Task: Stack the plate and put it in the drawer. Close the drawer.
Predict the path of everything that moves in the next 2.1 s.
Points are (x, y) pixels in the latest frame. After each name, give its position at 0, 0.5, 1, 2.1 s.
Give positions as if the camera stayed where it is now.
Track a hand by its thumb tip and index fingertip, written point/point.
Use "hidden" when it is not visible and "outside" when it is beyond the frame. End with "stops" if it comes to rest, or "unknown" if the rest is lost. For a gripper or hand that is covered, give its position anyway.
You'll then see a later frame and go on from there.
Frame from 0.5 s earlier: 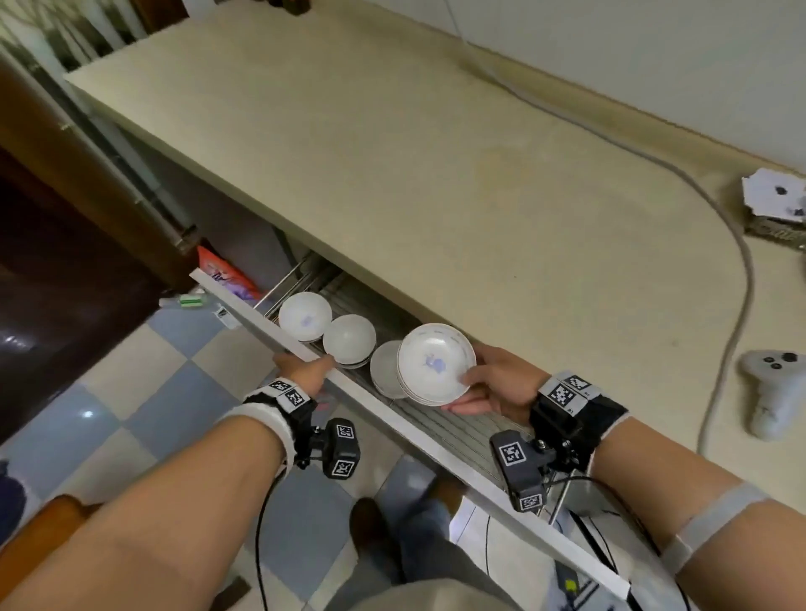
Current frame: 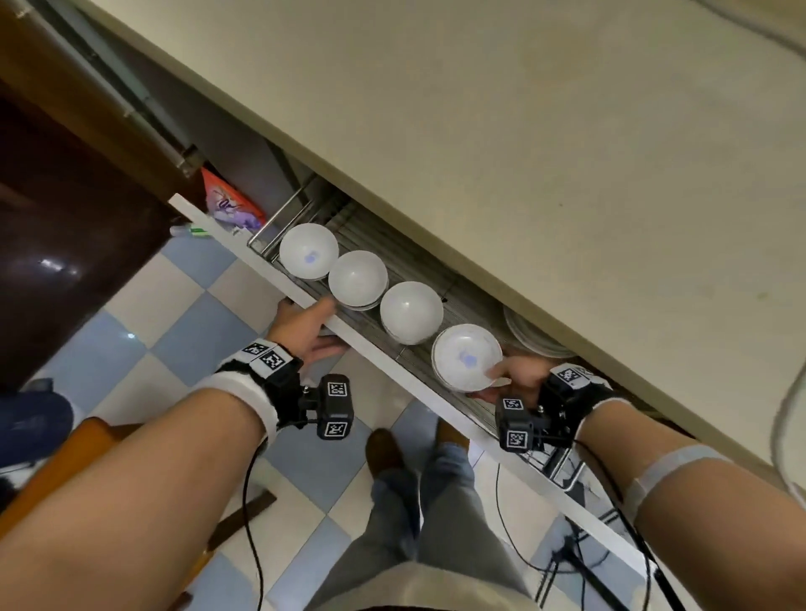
stack of small white plates with blue motif: (467, 358) (466, 347) (463, 338) (463, 338)
white-fronted wire dish drawer: (405, 380) (386, 365) (391, 370) (402, 314)
left hand: (348, 300)/(326, 298) (331, 312)/(309, 302) (337, 315)/(310, 301) (305, 269)/(322, 271)
right hand: (489, 382)/(479, 360) (483, 383)/(479, 358) (491, 376)/(485, 378) (474, 401)/(483, 381)

